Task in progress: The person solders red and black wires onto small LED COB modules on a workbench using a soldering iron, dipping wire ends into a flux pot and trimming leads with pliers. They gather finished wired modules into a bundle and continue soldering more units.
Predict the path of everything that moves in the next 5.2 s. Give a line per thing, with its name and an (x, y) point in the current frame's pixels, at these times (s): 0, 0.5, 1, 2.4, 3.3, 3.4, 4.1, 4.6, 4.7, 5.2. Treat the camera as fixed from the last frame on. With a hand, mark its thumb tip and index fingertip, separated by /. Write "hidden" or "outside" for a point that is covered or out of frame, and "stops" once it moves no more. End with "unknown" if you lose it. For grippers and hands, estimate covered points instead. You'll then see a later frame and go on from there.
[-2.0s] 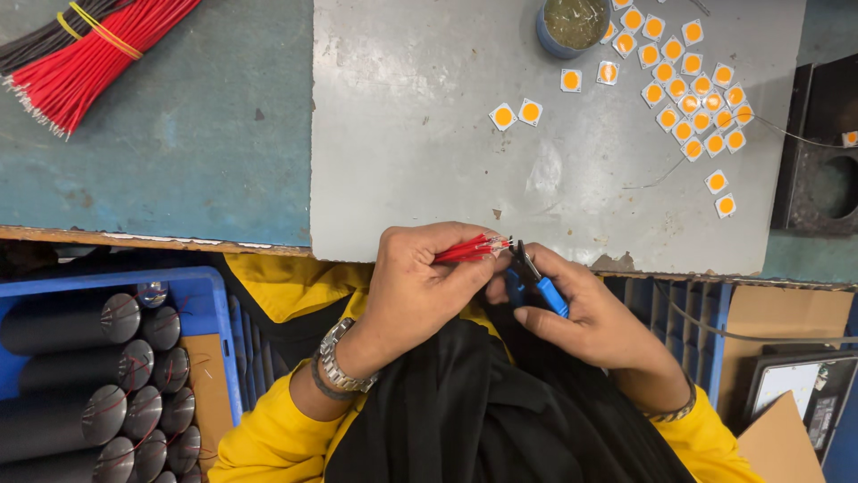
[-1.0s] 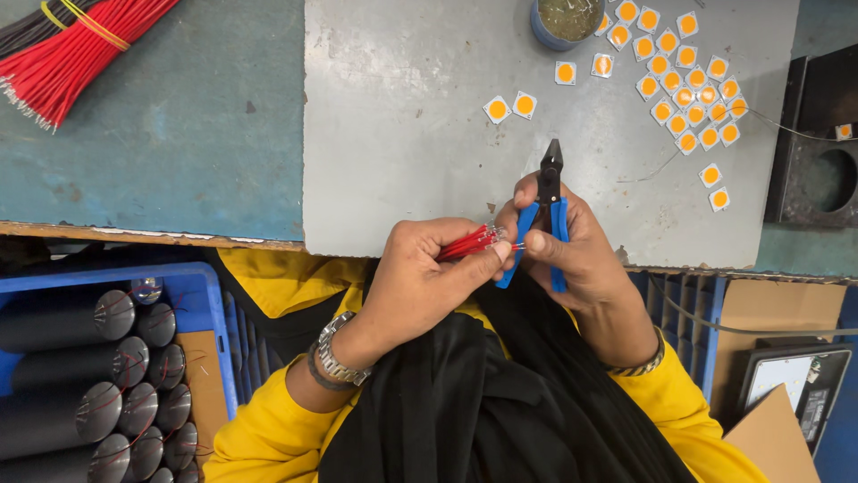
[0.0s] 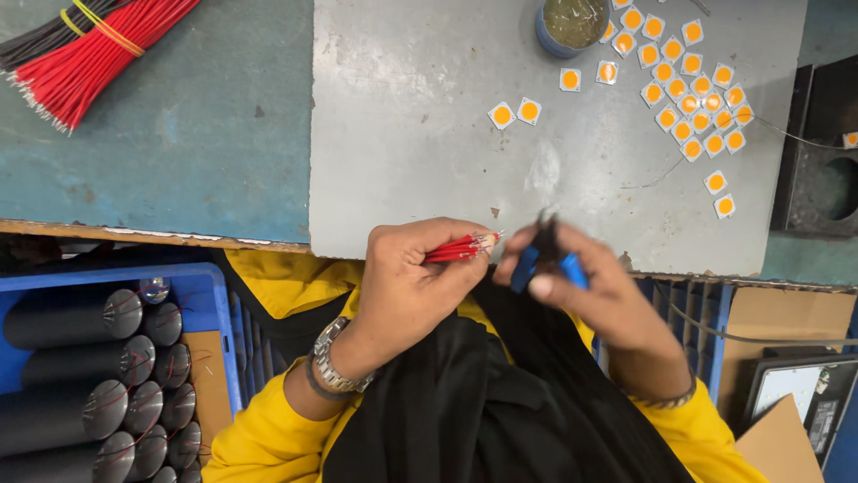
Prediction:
small bunch of red wires: (453, 251) (463, 254) (463, 250) (410, 238) (419, 250) (420, 249) (417, 247) (371, 265) (373, 264) (379, 261)
blue-handled cutting pliers: (547, 255) (528, 274) (528, 270) (495, 266) (491, 270) (491, 270) (490, 268) (451, 275) (454, 274) (461, 270)
left hand: (481, 250)/(487, 236) (490, 255)/(493, 234) (493, 250)/(493, 231) (423, 242)/(420, 235) (438, 254)/(443, 230) (438, 254)/(443, 231) (434, 252)/(441, 229) (393, 265)/(397, 241) (395, 265)/(400, 241) (399, 262)/(406, 241)
right hand: (535, 280)/(515, 240) (500, 303)/(496, 276) (498, 301)/(501, 276) (476, 305)/(464, 274) (469, 306)/(458, 270) (466, 308)/(459, 269) (463, 302)/(463, 269) (439, 330)/(424, 273) (441, 328)/(427, 272) (441, 330)/(432, 274)

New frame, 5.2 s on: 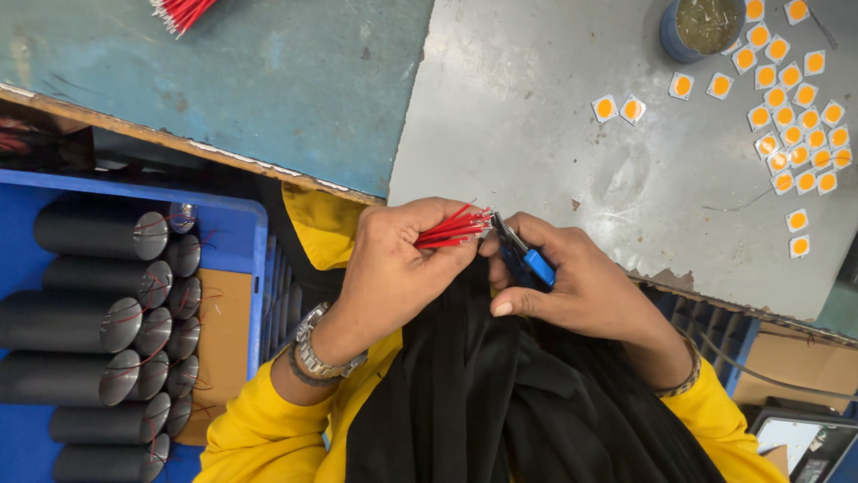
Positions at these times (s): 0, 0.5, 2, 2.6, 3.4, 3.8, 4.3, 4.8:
small bunch of red wires: (448, 231) (450, 229) (461, 233) (461, 236) (447, 236) (426, 224) (444, 233) (447, 234)
left hand: (470, 235)/(479, 216) (472, 234)/(482, 213) (480, 232)/(484, 210) (480, 237)/(490, 205) (466, 236)/(475, 204) (442, 225)/(436, 201) (461, 231)/(466, 211) (465, 232)/(471, 208)
right hand: (492, 312)/(489, 255) (495, 307)/(490, 258) (504, 306)/(495, 253) (495, 299)/(496, 256) (481, 286)/(492, 259) (478, 290)/(478, 258) (490, 303)/(483, 250) (486, 299)/(486, 253)

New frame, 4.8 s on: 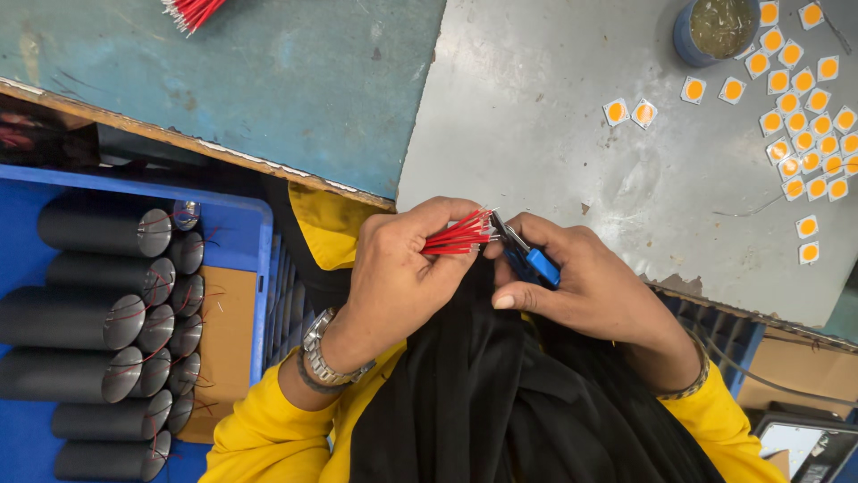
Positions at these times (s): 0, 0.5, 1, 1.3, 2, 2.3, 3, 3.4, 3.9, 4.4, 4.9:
small bunch of red wires: (456, 236) (456, 237) (456, 238) (457, 238) (424, 222) (459, 221) (480, 233) (480, 234) (479, 234) (478, 233) (479, 246)
blue-handled cutting pliers: (526, 256) (527, 256) (526, 256) (527, 253) (645, 218) (646, 229) (551, 258) stops
left hand: (473, 234)/(480, 210) (473, 236)/(479, 214) (474, 237)/(482, 211) (475, 238)/(484, 212) (443, 220)/(450, 200) (469, 229)/(469, 197) (490, 234)/(497, 217) (494, 239)/(510, 221) (497, 236)/(510, 217) (493, 236)/(510, 216) (489, 249)/(512, 224)
right hand: (493, 302)/(493, 255) (490, 301)/(504, 259) (504, 314)/(495, 250) (500, 305)/(495, 256) (635, 241)/(603, 203) (649, 239)/(607, 179) (542, 264)/(514, 249) (540, 267)/(518, 252) (540, 266)/(518, 254) (536, 264)/(519, 254) (540, 272)/(521, 258)

